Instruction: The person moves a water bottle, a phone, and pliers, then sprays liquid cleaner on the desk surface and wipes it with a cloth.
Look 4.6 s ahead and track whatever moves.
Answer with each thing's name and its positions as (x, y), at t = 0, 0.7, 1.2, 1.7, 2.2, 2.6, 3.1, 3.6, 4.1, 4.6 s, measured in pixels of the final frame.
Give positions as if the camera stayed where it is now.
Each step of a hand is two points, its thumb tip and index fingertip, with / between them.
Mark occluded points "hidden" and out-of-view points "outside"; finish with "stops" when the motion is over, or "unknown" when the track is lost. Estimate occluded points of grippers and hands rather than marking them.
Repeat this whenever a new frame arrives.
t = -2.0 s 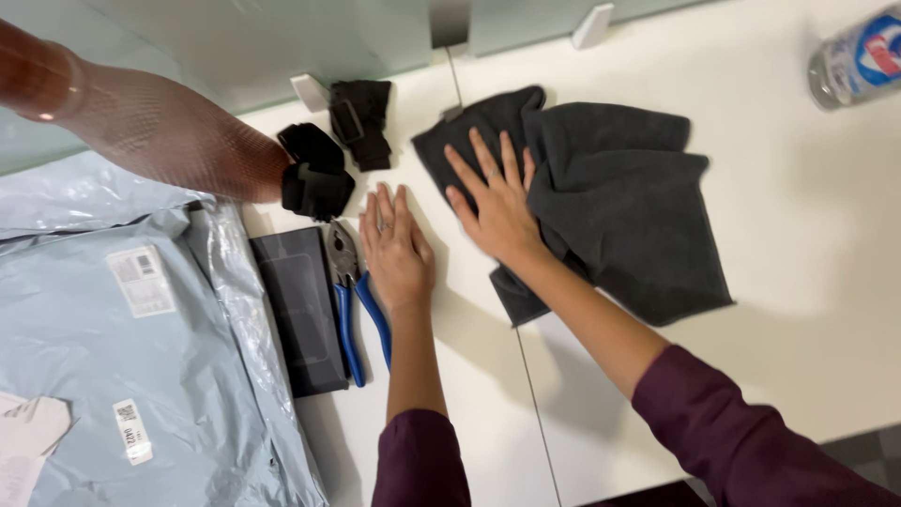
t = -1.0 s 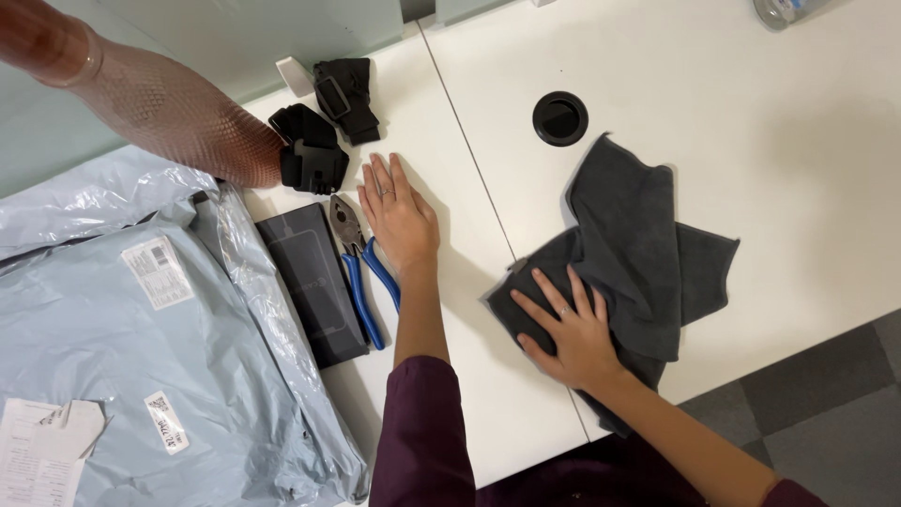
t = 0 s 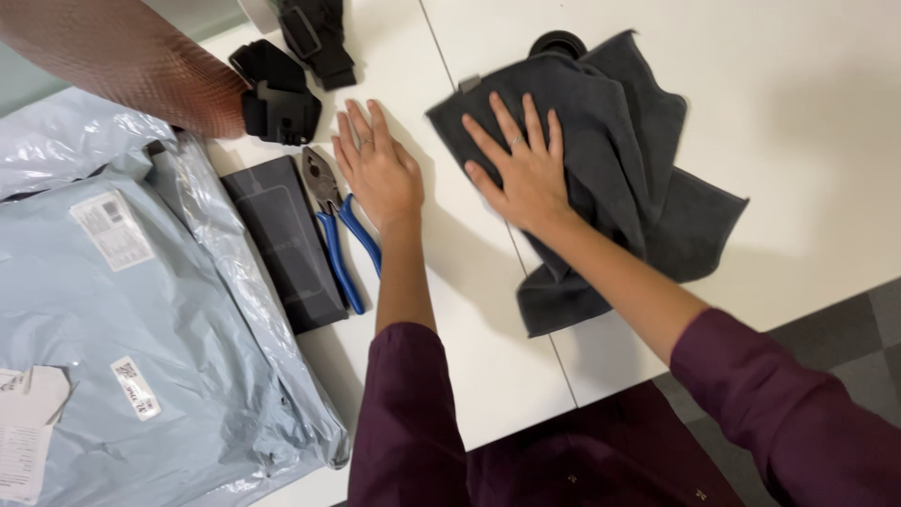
dark gray cloth: (598, 183) (617, 279) (622, 285) (605, 258) (572, 223) (612, 245) (837, 211) outside outside outside
left hand: (385, 141)/(370, 102) (382, 143)/(369, 106) (385, 142)/(370, 106) (376, 138)/(363, 103) (421, 164)/(392, 141) (487, 259)/(460, 226) (488, 223)/(477, 205) (611, 123)/(584, 107) (582, 158)/(549, 148) (611, 164)/(549, 134)
right hand: (470, 168)/(466, 118) (531, 369)/(526, 323) (534, 373)/(528, 328) (504, 277)/(499, 230) (505, 238)/(497, 191) (606, 296)/(582, 267) outside outside outside outside

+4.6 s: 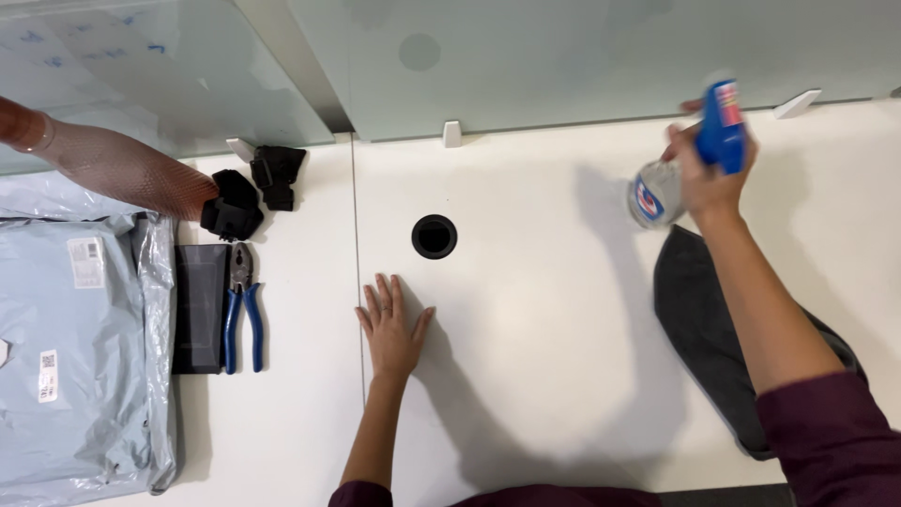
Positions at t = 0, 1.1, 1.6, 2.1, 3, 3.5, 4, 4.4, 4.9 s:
clear spray bottle with blue nozzle: (676, 172) (580, 331) (581, 454) outside (694, 424) outside outside outside outside
left hand: (432, 308)/(391, 276) (383, 324)/(354, 294) (380, 333)/(365, 303) (393, 335)/(378, 302) (389, 327)/(359, 297) (398, 314)/(363, 285) (401, 305)/(357, 277) stops
right hand: (667, 125)/(680, 105) (509, 276)/(519, 283) (501, 404)/(513, 404) (566, 464)/(575, 474) (661, 364)/(671, 378) outside outside outside outside

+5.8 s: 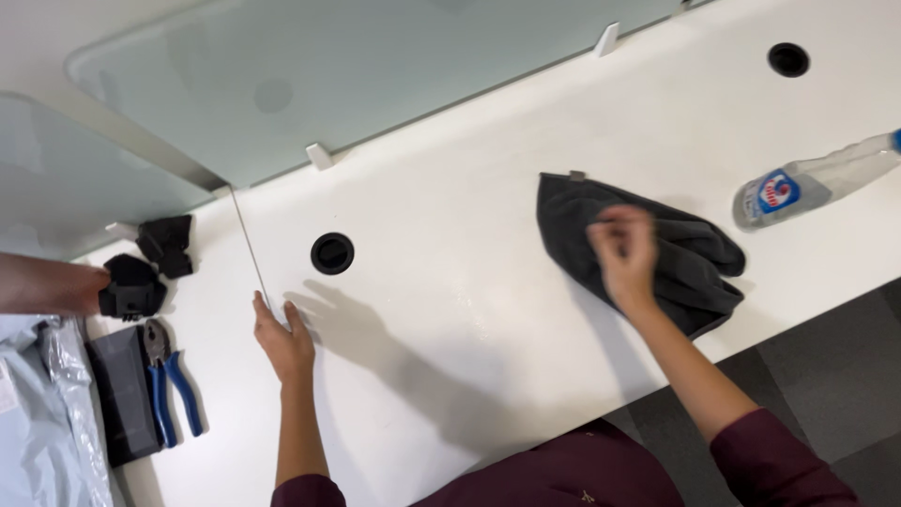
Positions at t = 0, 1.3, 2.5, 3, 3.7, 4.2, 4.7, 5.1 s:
dark gray cloth: (645, 253) (442, 276) (356, 256) (354, 234) (339, 245) (327, 233) (343, 232) (353, 247)
left hand: (289, 304)/(255, 294) (250, 269)/(240, 249) stops
right hand: (594, 230)/(611, 216) (362, 266)/(355, 237) (280, 266)/(270, 237) (255, 218)/(236, 191) (270, 253)/(259, 215) (234, 207)/(224, 180) (269, 199)/(274, 174) (292, 244)/(294, 206)

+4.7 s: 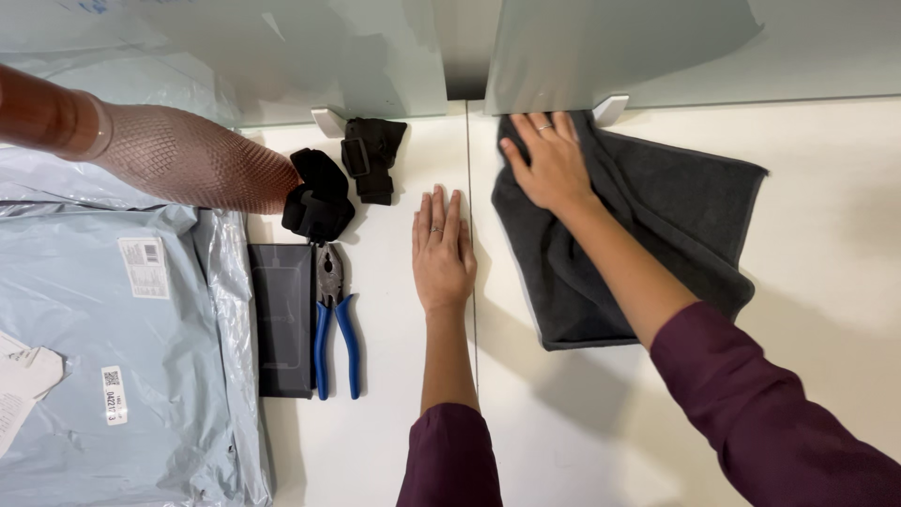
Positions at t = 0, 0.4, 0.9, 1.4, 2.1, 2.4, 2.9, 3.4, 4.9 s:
dark gray cloth: (626, 230) (636, 253) (642, 260) (653, 237) (658, 256) (687, 326) (710, 370) (696, 289) (621, 402)
right hand: (503, 141)/(515, 108) (511, 206)/(529, 160) (562, 209)/(566, 167) (619, 126)/(632, 99) (572, 214)/(577, 173) (614, 324)/(610, 284) (623, 329)/(635, 289) (594, 189)/(596, 148) (471, 355)/(472, 315)

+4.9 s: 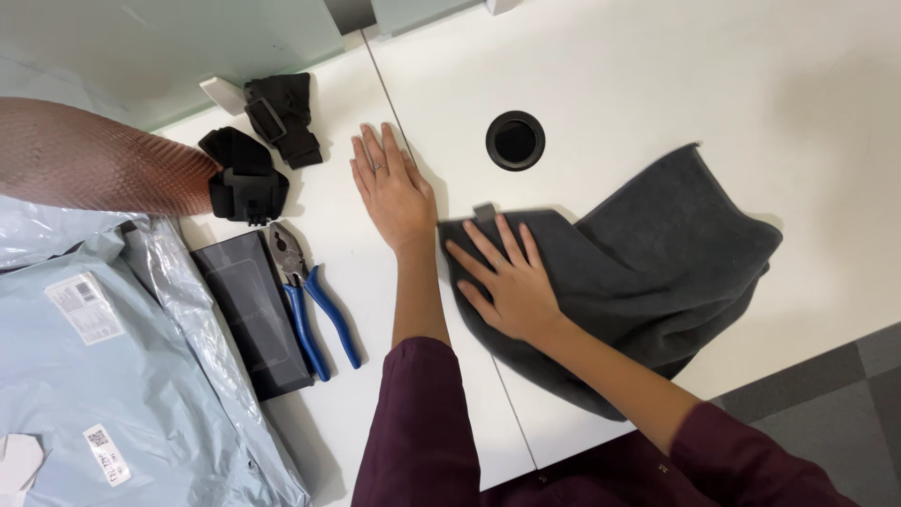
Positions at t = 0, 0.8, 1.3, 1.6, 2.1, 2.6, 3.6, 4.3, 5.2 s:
dark gray cloth: (619, 282) (662, 269) (667, 261) (667, 258) (671, 258) (671, 258) (657, 260) (692, 291) (694, 313)
round black cable grommet cover: (515, 141) (515, 141) (521, 138) (525, 127) (516, 118) (520, 134) (526, 142) stops
left hand: (403, 154)/(385, 124) (439, 159)/(414, 124) (532, 170)/(521, 162) (535, 158)/(526, 150) (495, 128)/(496, 120) (538, 163)/(529, 147) (438, 269)/(415, 240) (438, 277)/(423, 248) (430, 270)/(414, 241)
right hand: (462, 284)/(451, 244) (555, 223)/(570, 169) (573, 201)/(591, 151) (572, 198)/(592, 148) (573, 197)/(592, 148) (573, 198)/(592, 148) (523, 233)/(530, 178) (561, 321)/(550, 263) (585, 330)/(590, 275)

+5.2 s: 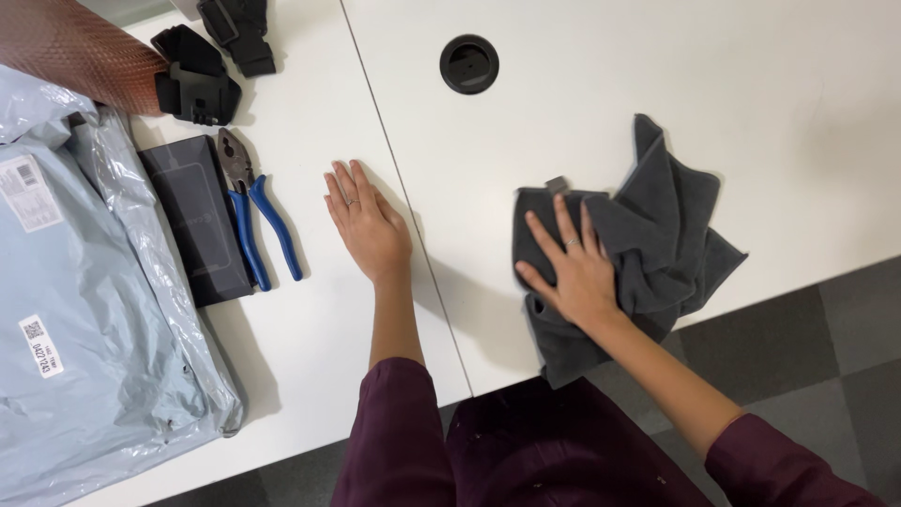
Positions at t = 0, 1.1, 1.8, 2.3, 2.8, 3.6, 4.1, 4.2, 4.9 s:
dark gray cloth: (622, 253) (675, 260) (644, 254) (634, 224) (603, 153) (587, 69) (606, 109) (612, 119) (644, 182)
right hand: (519, 266)/(530, 213) (593, 310)/(599, 259) (551, 236)/(542, 196) (538, 144)/(528, 106) (520, 66)/(511, 24) outside (523, 63)/(525, 15) (525, 96)/(528, 46) (589, 201)/(570, 177)

